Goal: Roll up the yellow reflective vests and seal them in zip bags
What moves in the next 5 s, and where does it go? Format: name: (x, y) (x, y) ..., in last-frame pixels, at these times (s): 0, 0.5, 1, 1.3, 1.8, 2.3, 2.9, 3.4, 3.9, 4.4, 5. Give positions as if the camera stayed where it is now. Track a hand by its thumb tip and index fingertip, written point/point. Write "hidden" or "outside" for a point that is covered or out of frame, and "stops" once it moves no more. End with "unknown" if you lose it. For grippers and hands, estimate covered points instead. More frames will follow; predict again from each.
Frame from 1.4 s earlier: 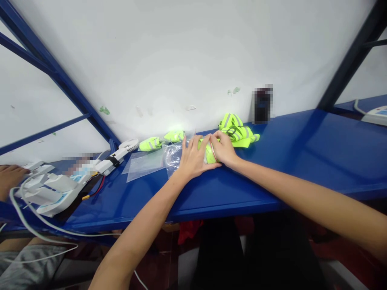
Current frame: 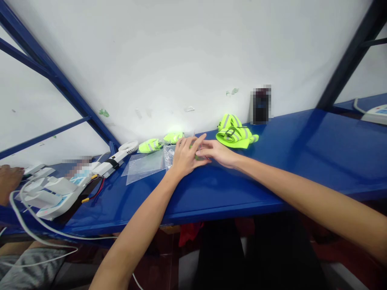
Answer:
rolled yellow reflective vest: (188, 152) (177, 154) (188, 158) (189, 161) (195, 170) (195, 173) (202, 178) (203, 175) stops
clear zip bag: (178, 155) (181, 156) (189, 157) (191, 160) (197, 167) (198, 170) (203, 175) (204, 169) stops
left hand: (210, 160)/(204, 136) (215, 164)/(213, 136) (188, 143)/(187, 138) (195, 149)/(191, 148) (199, 154)/(193, 143) (204, 158)/(201, 165) (198, 156)/(198, 156) (195, 147)/(194, 152) (200, 148)/(200, 152) (201, 149)/(201, 151) (203, 150)/(202, 149)
right hand: (198, 153)/(196, 149) (201, 159)/(191, 148) (202, 150)/(201, 149) (203, 149)/(202, 149) (205, 150)/(205, 138) (206, 148)/(208, 150) (201, 156)/(211, 156) (207, 146)/(209, 148) (207, 151)/(204, 152) stops

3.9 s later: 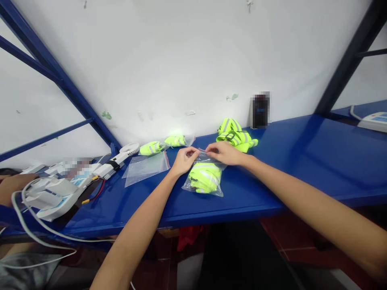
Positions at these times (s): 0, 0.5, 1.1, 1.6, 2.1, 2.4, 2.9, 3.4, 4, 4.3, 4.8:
rolled yellow reflective vest: (204, 177) (204, 177) (205, 177) (205, 178) (205, 178) (206, 178) (206, 179) (203, 176) (199, 172) (197, 175) (161, 125)
clear zip bag: (204, 173) (204, 173) (204, 173) (204, 174) (205, 174) (205, 175) (205, 175) (203, 170) (200, 166) (198, 169) (163, 124)
left hand: (200, 152)/(200, 155) (201, 152)/(201, 154) (203, 153)/(203, 153) (203, 153)/(203, 153) (204, 153)/(204, 152) (204, 153)/(204, 153) (202, 153)/(200, 154) (195, 148)/(195, 148) (188, 144)/(189, 146) (187, 142)/(194, 148) (194, 146)/(199, 153)
right hand: (207, 154)/(205, 155) (207, 153)/(204, 154) (207, 153)/(206, 154) (206, 154)/(205, 156) (206, 154)/(206, 156) (206, 154)/(204, 155) (205, 154)/(207, 157) (211, 150)/(211, 153) (215, 145)/(221, 149) (211, 141)/(218, 147) (176, 114)/(176, 119)

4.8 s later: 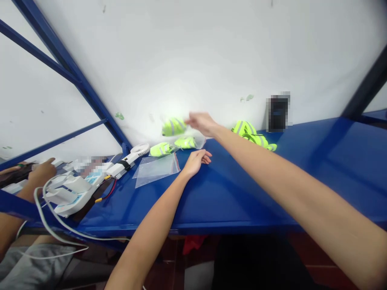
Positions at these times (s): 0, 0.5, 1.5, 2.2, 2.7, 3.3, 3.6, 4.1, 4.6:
rolled yellow reflective vest: (174, 127) (172, 131) (168, 138) stops
clear zip bag: (177, 126) (174, 130) (171, 137) stops
yellow reflective strap vest with black buckle: (259, 142) (259, 142) (239, 161) (217, 172) (231, 164) (225, 174) (229, 169) (234, 173) (239, 181)
right hand: (188, 116)/(188, 121) (209, 143)/(207, 144) (243, 156)/(231, 155) (228, 165)/(219, 158) (237, 155)/(231, 151) (237, 166)/(229, 165) (240, 158)/(236, 153) (238, 146)/(227, 143) (229, 153)/(227, 138)

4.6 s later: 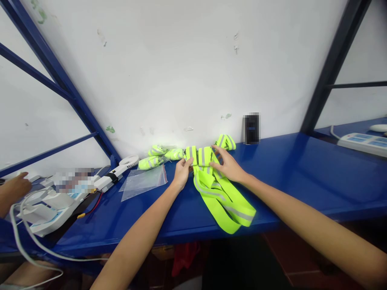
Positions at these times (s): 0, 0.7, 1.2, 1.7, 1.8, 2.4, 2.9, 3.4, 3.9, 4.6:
yellow reflective strap vest with black buckle: (216, 188) (212, 206) (216, 207) (217, 208) (217, 208) (213, 213) (212, 212) (212, 214) (209, 215) (209, 216)
left hand: (194, 158)/(195, 158) (202, 167)/(200, 174) (196, 164)/(197, 164) (194, 167)/(194, 167) (194, 168)/(195, 162) (194, 158)/(192, 163) (192, 159)/(188, 162) (195, 165)/(197, 156) (197, 163)/(197, 159) (198, 165)/(199, 160)
right hand: (211, 164)/(210, 151) (217, 151)/(215, 148) (216, 152)/(212, 153) (214, 153)/(210, 155) (214, 154)/(209, 155) (205, 165)/(202, 163) (200, 160)/(197, 158) (202, 158)/(200, 157) (203, 161)/(197, 159) (202, 164)/(197, 159)

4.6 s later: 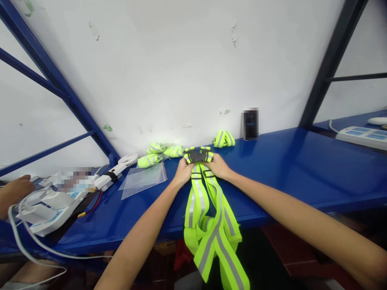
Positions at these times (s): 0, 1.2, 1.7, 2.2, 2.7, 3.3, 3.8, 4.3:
yellow reflective strap vest with black buckle: (209, 211) (209, 210) (208, 211) (207, 212) (205, 211) stops

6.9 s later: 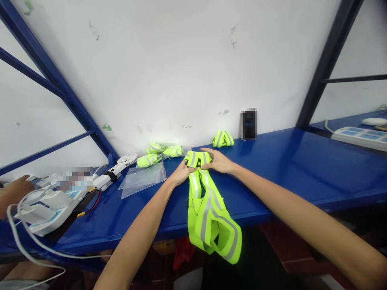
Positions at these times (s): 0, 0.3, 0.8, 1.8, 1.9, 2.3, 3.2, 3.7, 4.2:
left hand: (199, 168)/(197, 159) (199, 167)/(199, 157) (190, 155)/(197, 159) (196, 157)/(197, 160) (197, 157)/(198, 159) (197, 160)/(201, 160) (202, 161)/(204, 158) (208, 170)/(207, 164) (205, 164)/(203, 158)
right hand: (202, 168)/(199, 149) (202, 166)/(200, 150) (202, 159)/(203, 145) (203, 158)/(204, 145) (203, 157)/(204, 145) (202, 159)/(204, 144) (202, 157)/(204, 148) (206, 158)/(205, 151) (209, 158)/(197, 153)

